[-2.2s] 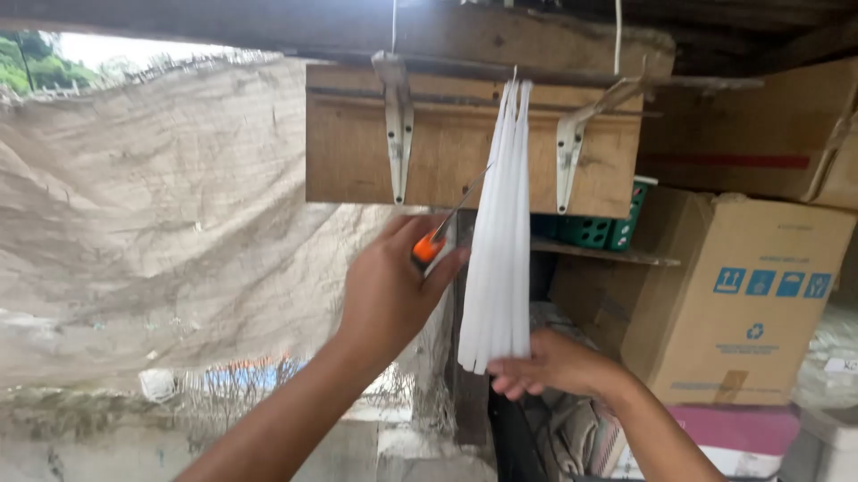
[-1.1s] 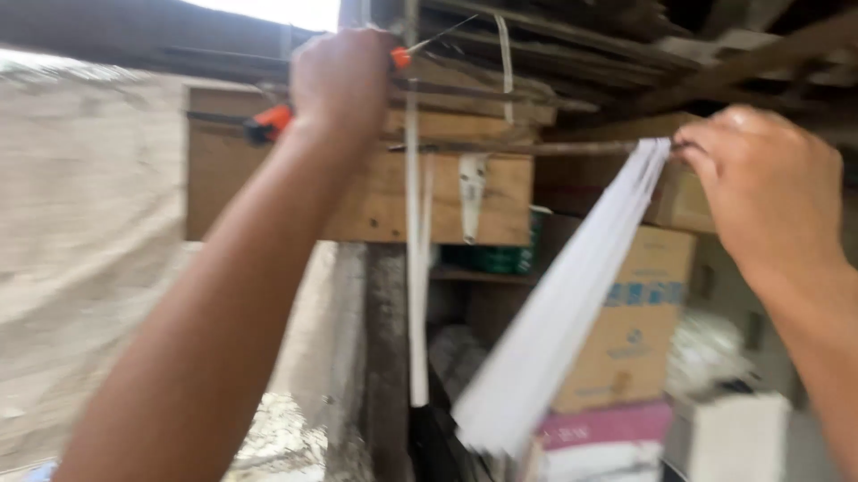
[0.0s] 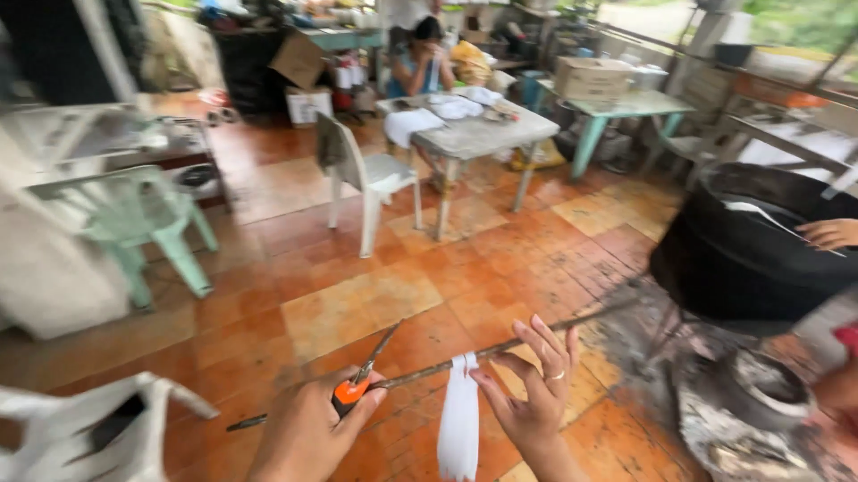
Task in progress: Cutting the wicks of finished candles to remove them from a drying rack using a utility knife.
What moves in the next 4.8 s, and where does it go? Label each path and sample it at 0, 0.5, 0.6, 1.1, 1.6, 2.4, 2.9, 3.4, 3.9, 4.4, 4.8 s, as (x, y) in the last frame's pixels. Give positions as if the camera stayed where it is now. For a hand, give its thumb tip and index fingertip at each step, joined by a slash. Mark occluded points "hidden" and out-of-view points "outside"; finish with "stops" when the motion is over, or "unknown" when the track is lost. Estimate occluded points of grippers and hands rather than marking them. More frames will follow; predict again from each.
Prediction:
orange and black utility knife: (351, 390) (492, 235) (504, 219) (568, 138) (626, 84) (714, 18) (763, 0) outside outside outside outside
stick with trimmed white candles: (460, 408) (538, 268) (542, 255) (592, 179) (644, 137) (723, 65) (772, 42) (810, 30) outside outside outside
left hand: (375, 393)/(378, 390) (502, 236)/(501, 238) (514, 221)/(511, 224) (575, 139)/(574, 141) (634, 84)/(629, 86) (716, 22)/(716, 19) (767, 5)/(763, 7) outside outside/(850, 0) outside outside
right hand: (476, 370)/(495, 362) (604, 268)/(602, 274) (630, 309)/(635, 304) (609, 161)/(630, 155) (640, 132)/(645, 133) (693, 67)/(690, 68) (729, 57)/(732, 58) (746, 48)/(761, 44) (817, 64)/(815, 66) outside outside

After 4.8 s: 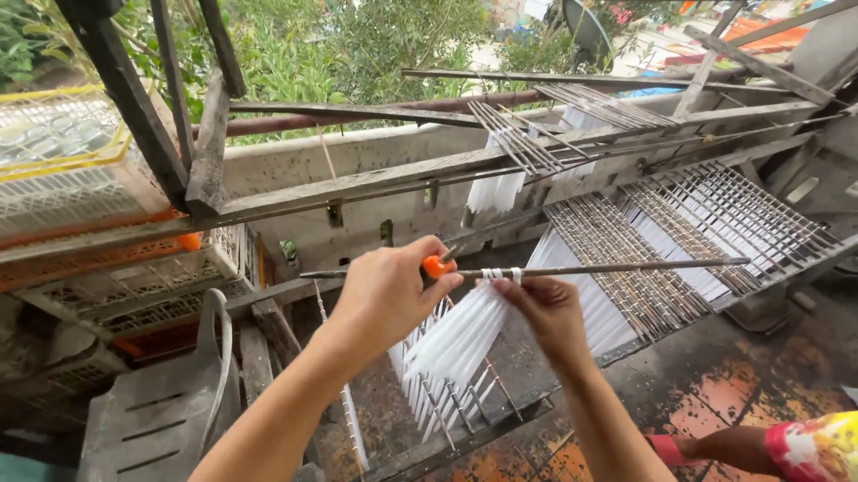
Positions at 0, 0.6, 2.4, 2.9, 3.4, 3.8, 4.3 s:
orange and black utility knife: (437, 265) (449, 208) hidden hidden (420, 304) (400, 310) (353, 345)
stick with trimmed white candles: (469, 325) (487, 280) (487, 157) (484, 151) (481, 165) stops
left hand: (461, 288)/(450, 270) (469, 226)/(455, 223) unknown
right hand: (483, 285)/(485, 288) (607, 245)/(615, 213) (507, 162)/(506, 153) (506, 159)/(505, 162) (494, 243)/(493, 239) (519, 371)/(533, 367) (500, 406)/(526, 413)

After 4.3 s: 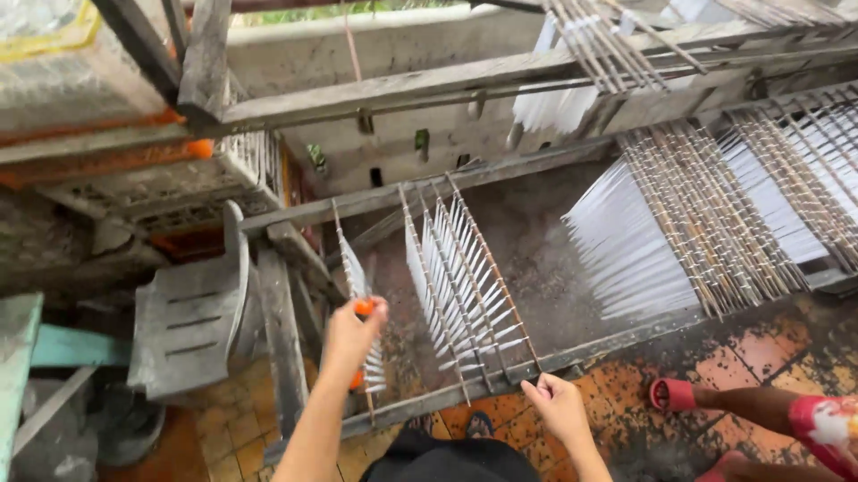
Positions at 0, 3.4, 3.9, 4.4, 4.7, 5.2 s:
orange and black utility knife: (365, 311) outside outside (754, 130) (822, 299) outside
stick with pointed white candles: (355, 288) (551, 167) (571, 200) (624, 281) (659, 367) outside
left hand: (382, 310)/(384, 308) outside (716, 56)/(611, 27) (751, 198)/(692, 173) (809, 327)/(746, 335) outside
right hand: (525, 384)/(554, 398) (620, 307)/(613, 286) (659, 324)/(640, 312) (635, 377)/(654, 365) outside outside

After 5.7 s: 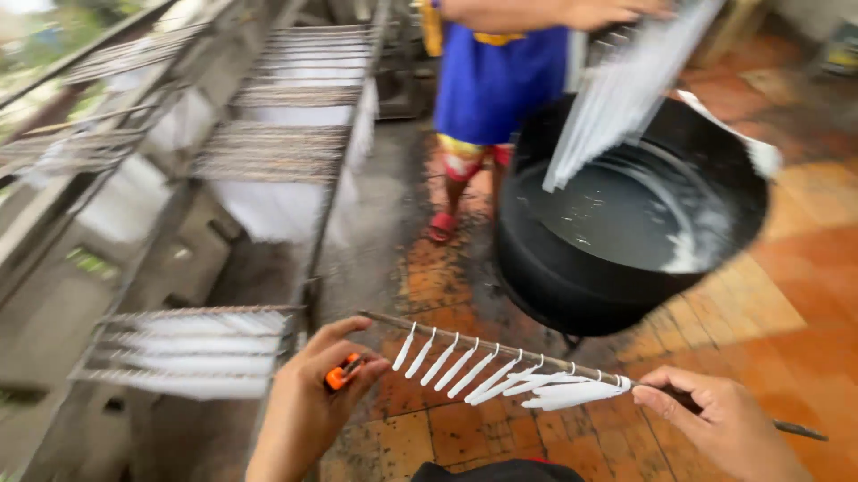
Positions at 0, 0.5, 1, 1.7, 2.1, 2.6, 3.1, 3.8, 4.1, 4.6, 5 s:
orange and black utility knife: (342, 374) outside outside outside outside outside outside outside outside outside outside
stick with pointed white candles: (523, 378) (850, 451) outside outside outside outside outside outside outside outside outside
left hand: (382, 367)/(377, 368) outside outside outside outside outside outside outside outside outside outside
right hand: (642, 396)/(633, 404) outside outside outside outside outside outside outside outside outside outside

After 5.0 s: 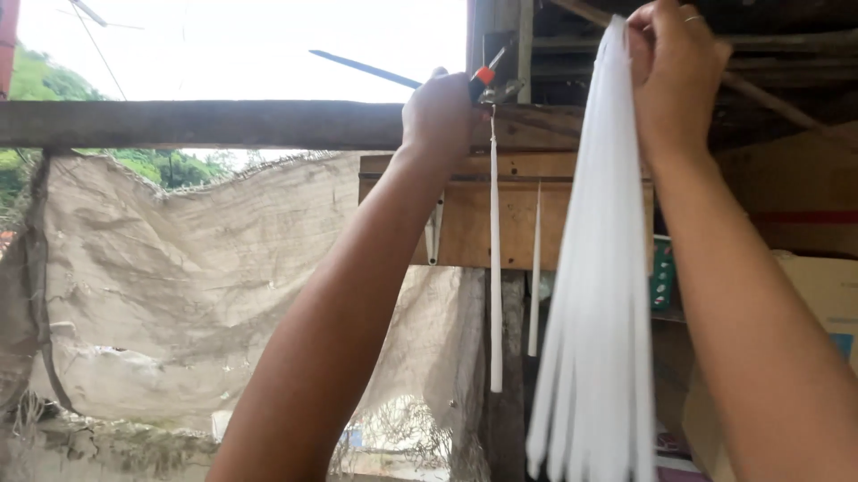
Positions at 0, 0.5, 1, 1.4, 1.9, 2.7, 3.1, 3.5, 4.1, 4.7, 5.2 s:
orange and black utility knife: (483, 79) (255, 64) (307, 68) (510, 77) (522, 133) (515, 241) (515, 240) (506, 242) (467, 394) (442, 442) (440, 448)
stick with pointed white candles: (601, 254) (508, 283) (485, 305) (496, 286) stops
stick with a single white candle: (495, 254) (255, 258) (298, 259) (533, 257) (523, 289) hidden hidden hidden hidden hidden hidden
left hand: (481, 116)/(465, 110) (241, 77)/(207, 103) (329, 113)/(283, 112) (499, 113)/(495, 98) (511, 158)/(496, 145) (516, 270)/(500, 263) (527, 269)/(507, 243) (516, 275)/(499, 240) (459, 426)/(468, 387) (440, 467)/(436, 428) (438, 469)/(427, 438)
right hand: (638, 34)/(634, 29) (524, 102)/(522, 103) (515, 173)/(495, 162) (520, 167)/(510, 178) (519, 211)/(536, 232) (524, 284)/(525, 296) (521, 288)/(507, 296) (507, 290)/(495, 294) (513, 343)/(503, 342) (515, 375)/(500, 392) (532, 456)/(499, 458)

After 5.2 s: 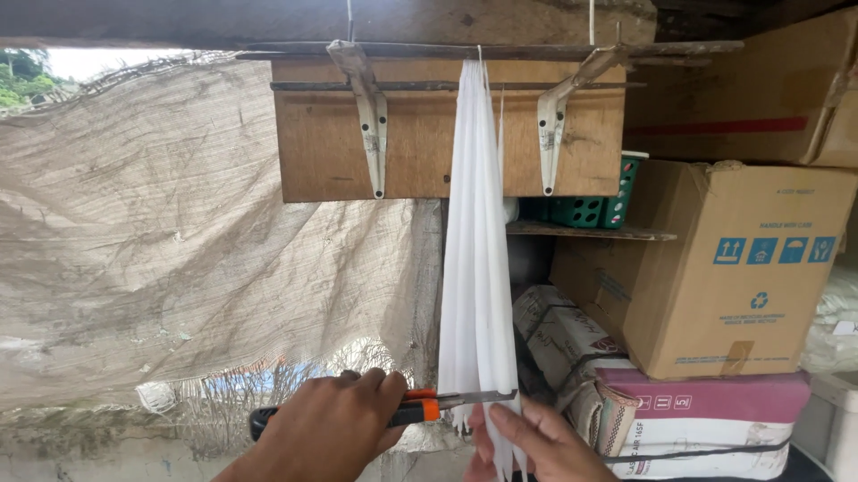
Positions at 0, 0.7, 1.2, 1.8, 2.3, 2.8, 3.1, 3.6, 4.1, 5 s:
orange and black utility knife: (402, 408) (422, 404) (380, 371) (388, 381) (410, 406) (399, 402) (395, 398) (489, 345) (498, 303) (461, 329)
left hand: (402, 430)/(387, 400) (416, 424)/(396, 401) (380, 394)/(347, 396) (390, 402)/(366, 399) (418, 421)/(378, 418) (391, 421)/(375, 400) (391, 418)/(372, 391) (481, 369)/(491, 332) (491, 319)/(467, 322) (485, 369)/(462, 329)
right hand: (500, 406)/(465, 409) (499, 426)/(491, 410) (512, 419)/(507, 412) (466, 333)/(474, 345) (489, 365)/(483, 372) (489, 371)/(481, 389) (487, 373)/(478, 392) (495, 418)/(503, 400) (469, 408)/(497, 369) (503, 250)/(458, 274)

